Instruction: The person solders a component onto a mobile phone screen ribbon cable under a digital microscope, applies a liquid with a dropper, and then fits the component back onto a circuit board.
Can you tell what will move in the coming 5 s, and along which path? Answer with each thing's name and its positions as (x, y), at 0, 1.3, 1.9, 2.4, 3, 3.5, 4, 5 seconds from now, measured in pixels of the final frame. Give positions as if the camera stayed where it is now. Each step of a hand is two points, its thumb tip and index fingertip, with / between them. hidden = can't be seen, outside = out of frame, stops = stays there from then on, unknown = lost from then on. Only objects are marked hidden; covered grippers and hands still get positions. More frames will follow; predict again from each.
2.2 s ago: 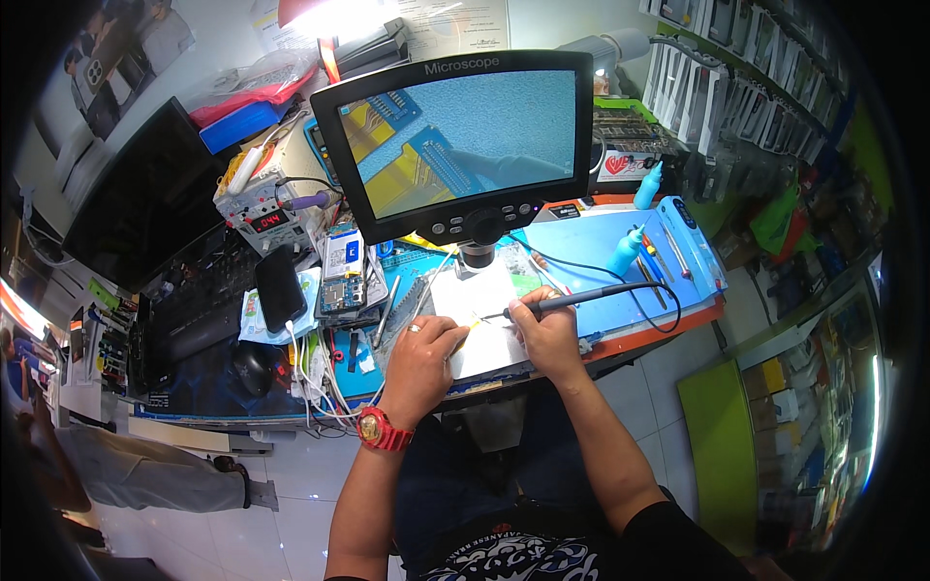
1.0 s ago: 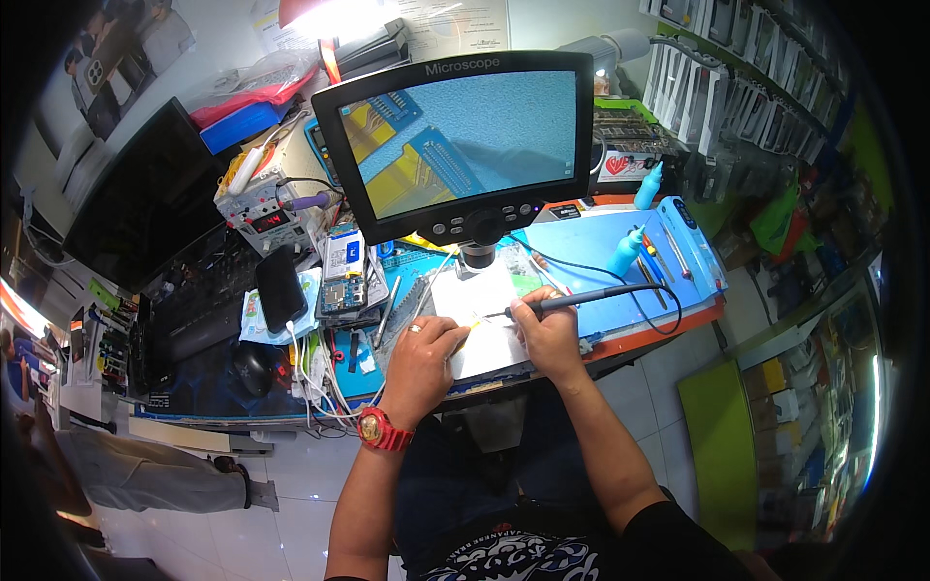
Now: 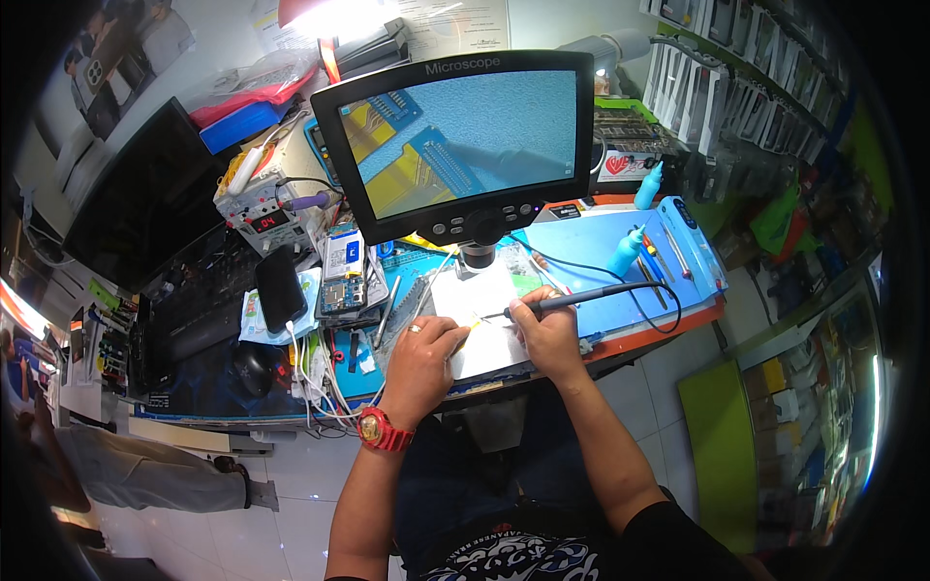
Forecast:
black soldering iron: (567, 299) (595, 316) (571, 210) hidden hidden hidden hidden hidden
right hand: (510, 304)/(518, 312) (536, 299)/(546, 301) (541, 195)/(547, 200) (502, 150)/(505, 150) (507, 130)/(505, 132) (502, 133)/(498, 138) (515, 160)/(501, 164) (611, 257)/(641, 238)

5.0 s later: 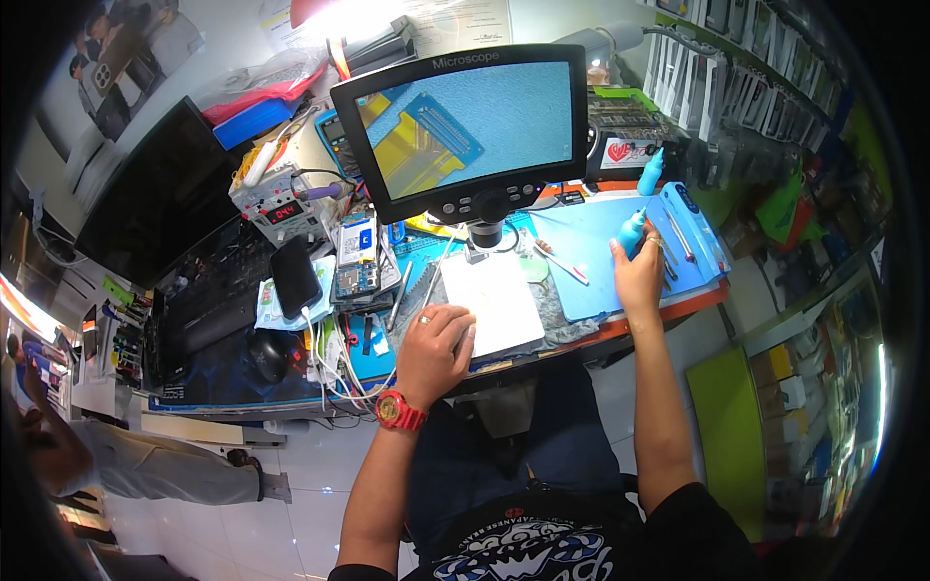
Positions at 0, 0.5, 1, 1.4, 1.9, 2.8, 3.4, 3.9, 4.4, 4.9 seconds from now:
light blue dropper bottle: (631, 235) (562, 322) (537, 327) (536, 325) (538, 324) (641, 235) (624, 239) stops
white toothbrush: (562, 263) (562, 263) (562, 263) (562, 263) (562, 263) (562, 263) (573, 265) (525, 329) (509, 317) (508, 305)
right hand: (615, 241)/(643, 223) (564, 340)/(572, 306) (543, 343)/(548, 313) (545, 343)/(550, 315) (543, 342)/(550, 313) (628, 243)/(643, 222) (584, 284)/(591, 266) (542, 347)/(525, 320) (522, 344)/(507, 318) (524, 331)/(510, 308)

